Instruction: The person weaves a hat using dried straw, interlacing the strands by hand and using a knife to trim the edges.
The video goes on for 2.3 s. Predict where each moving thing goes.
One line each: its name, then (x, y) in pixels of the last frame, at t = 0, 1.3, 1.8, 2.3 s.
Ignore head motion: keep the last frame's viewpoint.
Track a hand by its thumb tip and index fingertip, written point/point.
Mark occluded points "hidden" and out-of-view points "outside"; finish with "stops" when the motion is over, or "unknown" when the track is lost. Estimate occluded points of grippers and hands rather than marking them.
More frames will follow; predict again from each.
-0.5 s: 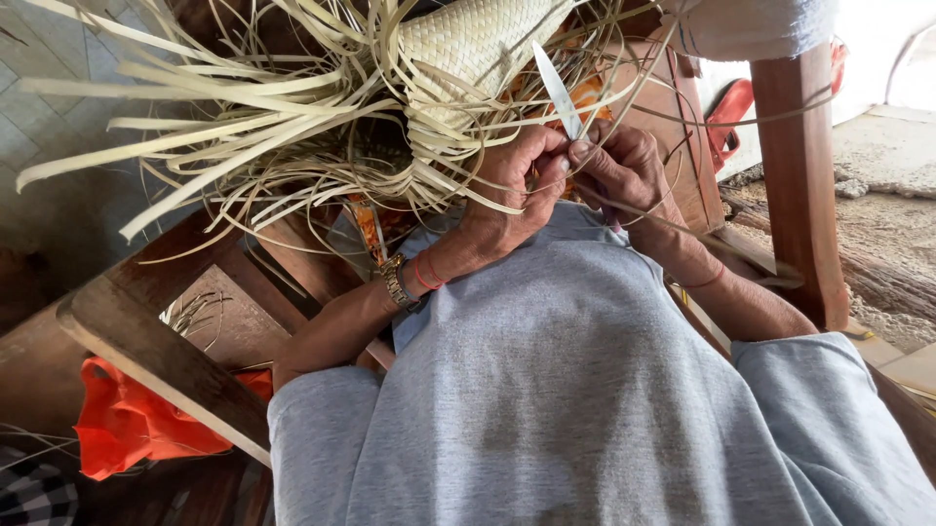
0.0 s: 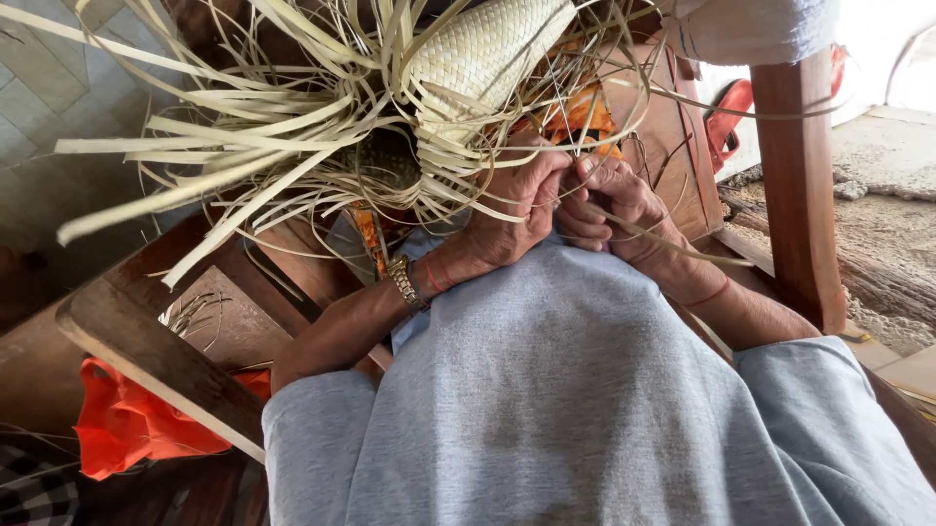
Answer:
partly woven straw hat: (436, 91) (457, 90) (447, 85) (448, 83)
left hand: (564, 169)/(573, 166) (626, 138)/(607, 147) (537, 194)/(556, 202) (547, 290)/(547, 303)
right hand: (581, 165)/(579, 197) (603, 175)/(610, 185) (621, 140)/(607, 134) (610, 138)/(614, 136)

